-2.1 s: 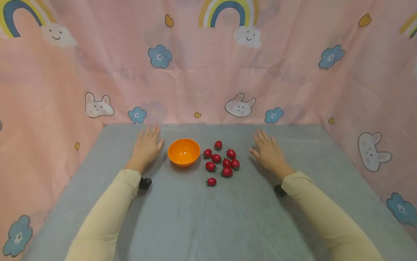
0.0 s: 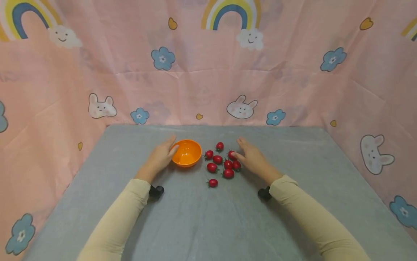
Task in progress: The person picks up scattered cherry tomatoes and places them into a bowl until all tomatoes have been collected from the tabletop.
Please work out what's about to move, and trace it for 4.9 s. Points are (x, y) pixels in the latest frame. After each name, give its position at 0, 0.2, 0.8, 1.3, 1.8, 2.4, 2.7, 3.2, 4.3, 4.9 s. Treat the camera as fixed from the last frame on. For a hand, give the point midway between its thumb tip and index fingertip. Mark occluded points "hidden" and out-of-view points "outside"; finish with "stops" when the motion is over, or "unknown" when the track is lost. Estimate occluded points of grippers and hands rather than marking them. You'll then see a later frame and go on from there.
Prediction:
red cherry tomato: (232, 155) (232, 155) (232, 155) (232, 155) (232, 155) (232, 155) (232, 154) (232, 155) (224, 151) (218, 149)
right hand: (241, 147) (240, 147) (239, 145) (240, 146) (240, 147) (239, 149) (239, 151) (238, 152) (231, 148) (225, 146)

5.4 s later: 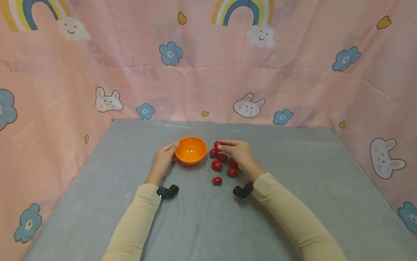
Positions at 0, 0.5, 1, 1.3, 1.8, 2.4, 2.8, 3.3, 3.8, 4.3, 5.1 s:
red cherry tomato: (218, 146) (210, 143) (204, 143) (201, 145) (196, 144) (192, 143) (189, 144) (187, 147) (185, 151) (185, 154) (186, 157)
right hand: (225, 143) (217, 141) (211, 142) (207, 143) (203, 142) (199, 141) (196, 142) (193, 146) (192, 150) (191, 152) (190, 154)

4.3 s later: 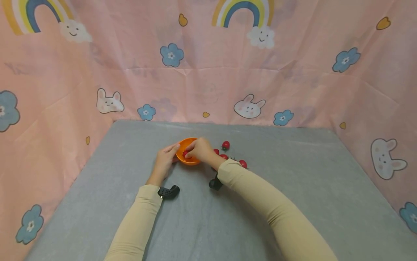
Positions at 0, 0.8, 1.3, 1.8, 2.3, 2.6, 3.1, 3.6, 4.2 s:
right hand: (191, 153) (191, 154) (194, 151) (209, 145) (224, 145) (230, 147) (240, 151) (245, 155) (247, 158)

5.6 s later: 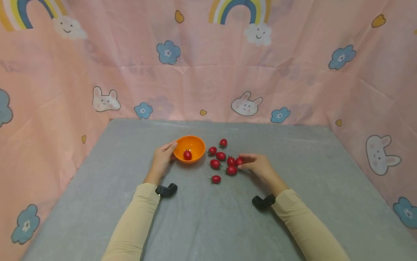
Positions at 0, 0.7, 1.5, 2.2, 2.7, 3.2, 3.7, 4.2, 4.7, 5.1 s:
red cherry tomato: (240, 162) (240, 161) (235, 154) (231, 152) (224, 151) (220, 148) (219, 147) (215, 144) (207, 146) (203, 145)
right hand: (243, 160) (244, 159) (241, 152) (237, 150) (230, 148) (226, 146) (224, 145) (220, 143) (212, 143) (208, 143)

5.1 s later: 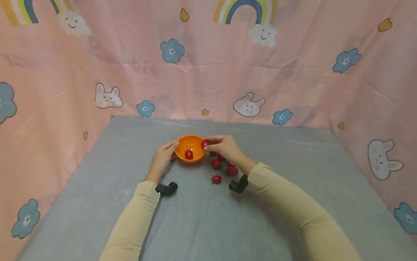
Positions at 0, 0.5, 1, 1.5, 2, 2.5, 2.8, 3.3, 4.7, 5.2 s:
red cherry tomato: (205, 145) (201, 143) (196, 142) (194, 142) (194, 145) (194, 149) stops
right hand: (210, 143) (206, 141) (201, 140) (199, 141) (199, 145) (198, 149) (198, 150) (199, 148) (234, 156) (239, 162)

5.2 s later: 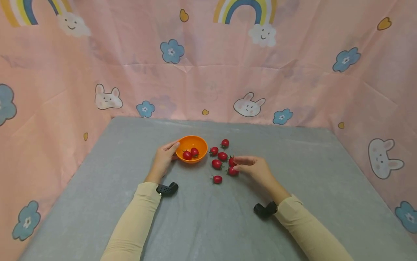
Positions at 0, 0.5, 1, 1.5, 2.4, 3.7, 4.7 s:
red cherry tomato: (233, 171) (233, 172) (232, 173) (232, 173) (228, 166) (215, 151) (205, 145)
right hand: (239, 162) (239, 164) (237, 169) (237, 170) (234, 164) (221, 150) (210, 141)

